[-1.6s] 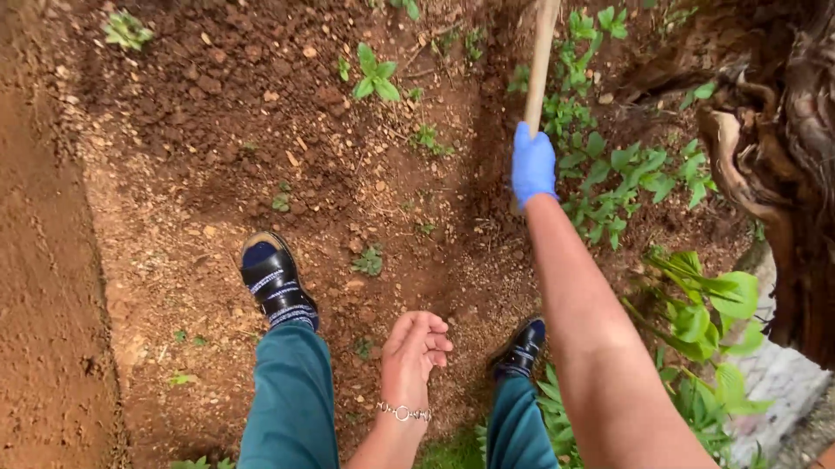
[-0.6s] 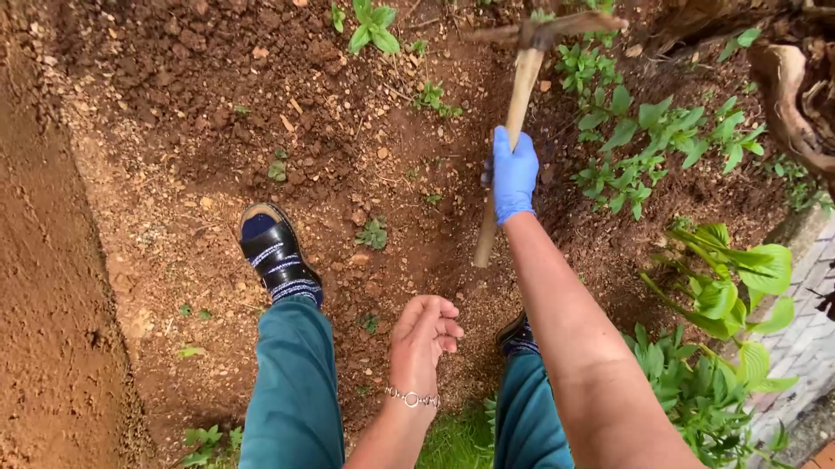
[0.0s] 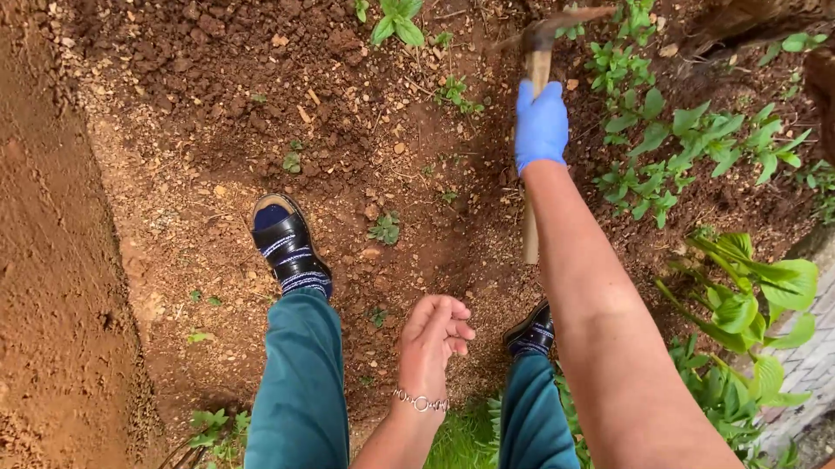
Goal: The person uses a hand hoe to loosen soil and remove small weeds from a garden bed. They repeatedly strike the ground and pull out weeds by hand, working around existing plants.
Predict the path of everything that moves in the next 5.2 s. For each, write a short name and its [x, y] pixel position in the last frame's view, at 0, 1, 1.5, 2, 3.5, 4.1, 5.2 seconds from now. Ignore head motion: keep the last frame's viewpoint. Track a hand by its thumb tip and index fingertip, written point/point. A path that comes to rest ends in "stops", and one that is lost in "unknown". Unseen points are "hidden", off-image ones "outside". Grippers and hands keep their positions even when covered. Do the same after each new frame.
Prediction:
wooden-handled hand hoe: [538, 81] [538, 89] [508, 84] [479, 89] [438, 139] [434, 172] [423, 131]
left hand: [448, 306]/[460, 312] [441, 306]/[453, 313] [443, 305]/[455, 313] [442, 304]/[453, 310] [389, 299]/[403, 303] [388, 302]/[401, 306] [376, 300]/[388, 302]
right hand: [524, 87]/[533, 106] [529, 103]/[542, 121] [499, 88]/[501, 111] [470, 99]/[483, 116] [432, 158]/[456, 168] [426, 182]/[449, 194] [410, 134]/[414, 163]

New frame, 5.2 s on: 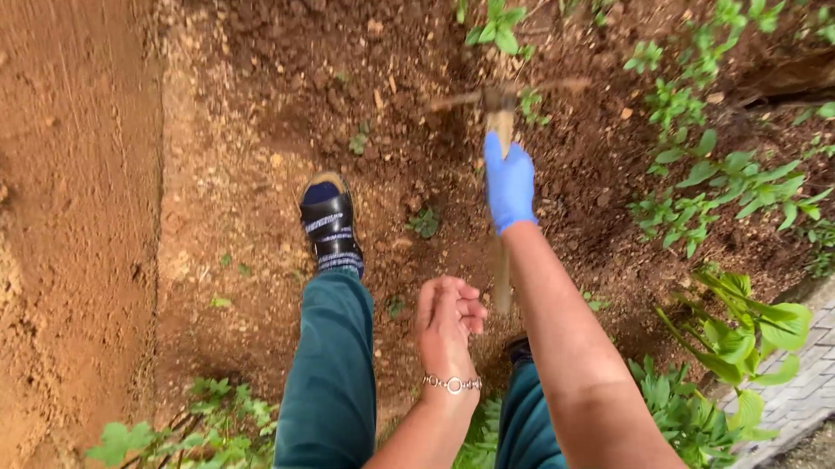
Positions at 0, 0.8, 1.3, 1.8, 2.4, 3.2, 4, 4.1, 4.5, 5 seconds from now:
wooden-handled hand hoe: [500, 133] [434, 169] [347, 190] [292, 181] [296, 151] [309, 116] [303, 87] [293, 80] [311, 102] [559, 196]
left hand: [448, 284]/[459, 287] [459, 276]/[453, 295] [402, 258]/[408, 274] [364, 242]/[381, 256] [360, 210]/[372, 222] [373, 182]/[383, 201] [368, 159]/[385, 178] [363, 154]/[380, 173] [342, 178]/[392, 197] [524, 305]/[523, 305]
right hand: [487, 134]/[482, 161] [488, 149]/[461, 175] [478, 149]/[465, 136] [406, 85]/[410, 81] [429, 38]/[424, 31] outside outside outside outside [558, 189]/[525, 208]

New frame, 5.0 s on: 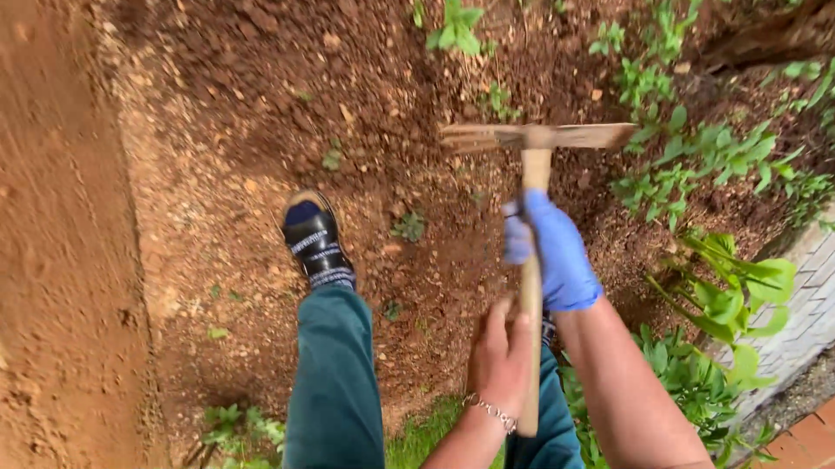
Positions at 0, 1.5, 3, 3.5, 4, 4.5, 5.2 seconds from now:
wooden-handled hand hoe: [534, 195] [494, 219] [510, 231] [511, 228] [463, 223] [445, 209] [487, 245]
left hand: [512, 307]/[513, 304] [476, 331]/[465, 325] [487, 337]/[485, 340] [487, 336]/[486, 337] [482, 337]/[480, 337] stops
right hand: [531, 189]/[502, 211] [516, 183]/[496, 202] [517, 211]/[502, 232] [513, 212]/[504, 235] [454, 233]/[456, 244] [447, 223]/[460, 226] [480, 257]/[489, 265]

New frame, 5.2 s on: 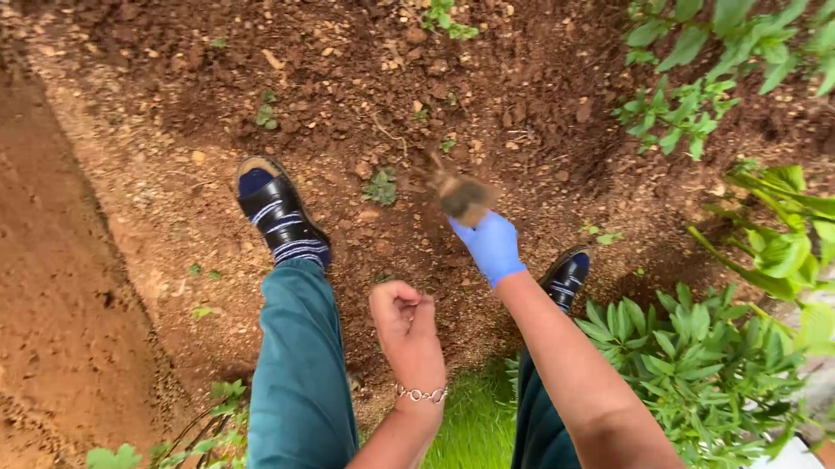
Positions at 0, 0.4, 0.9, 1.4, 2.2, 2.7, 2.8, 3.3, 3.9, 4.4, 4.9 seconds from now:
wooden-handled hand hoe: [463, 202] [526, 140] [543, 151] [537, 204] [497, 246] [496, 245] [470, 252] [484, 262] [486, 256] [505, 237] [568, 213]
left hand: [427, 300]/[420, 299] [436, 308]/[431, 309] [433, 305]/[427, 305] [443, 308]/[438, 304] [448, 311]/[444, 305] [454, 311]/[451, 305] [455, 312]/[450, 305] [447, 308]/[442, 304] [450, 308]/[445, 307] [454, 310]/[449, 306] [470, 306]/[468, 299]
right hand: [455, 216]/[469, 224] [512, 146]/[509, 159] [522, 162]/[522, 177] [535, 190]/[521, 208] [508, 229]/[485, 250] [490, 235]/[481, 261] [465, 240]/[459, 262] [475, 249]/[475, 270] [475, 247]/[474, 263] [505, 235]/[501, 250] [548, 216]/[553, 231]

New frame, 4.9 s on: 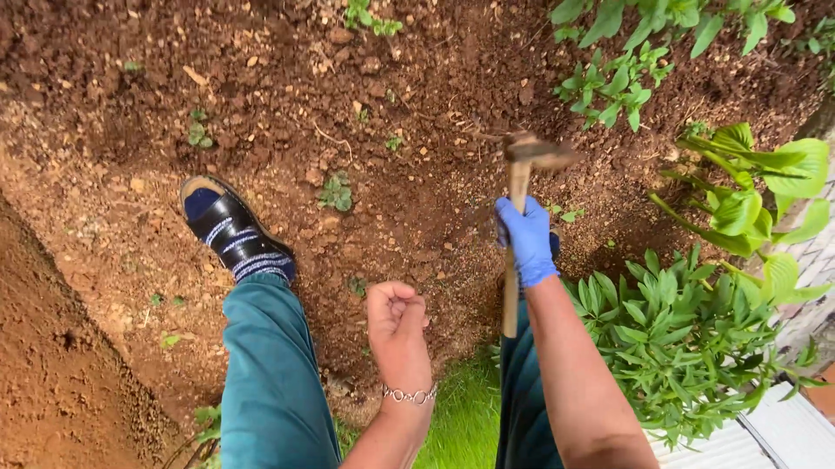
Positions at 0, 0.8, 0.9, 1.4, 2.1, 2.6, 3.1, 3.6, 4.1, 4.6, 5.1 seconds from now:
wooden-handled hand hoe: [518, 195] [541, 159] [538, 147] [504, 106] [484, 127] [451, 116] stops
left hand: [419, 305]/[416, 299] [423, 304]/[421, 296] [423, 304]/[420, 296] [427, 304]/[423, 292] [422, 298]/[419, 287] [424, 305]/[419, 295] [427, 300]/[422, 293] [430, 299]/[426, 293] [421, 303]/[418, 293] [429, 281]/[421, 275] [376, 229]/[373, 219]
right hand: [496, 202]/[503, 216] [514, 164]/[522, 178] [509, 156]/[514, 167] [487, 115]/[493, 131] [471, 144]/[487, 154] [500, 50]/[515, 30] [510, 28]/[520, 26] [510, 3]/[514, 12] outside/[495, 0] outside unknown

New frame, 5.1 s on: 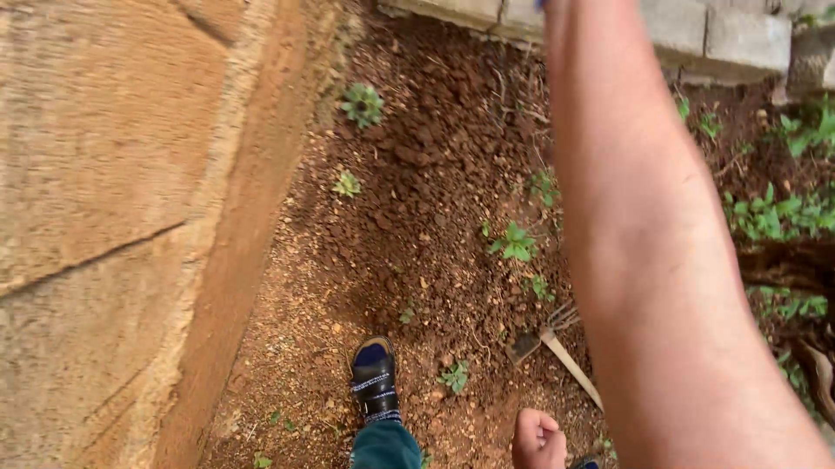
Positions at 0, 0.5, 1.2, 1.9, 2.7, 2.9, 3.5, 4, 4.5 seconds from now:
wooden-handled hand hoe: [560, 352] [560, 352] [561, 351] [586, 343] [559, 382] [613, 453] outside outside outside
left hand: [553, 437]/[553, 429] [550, 435]/[547, 432] outside outside outside outside/[524, 463] outside outside outside

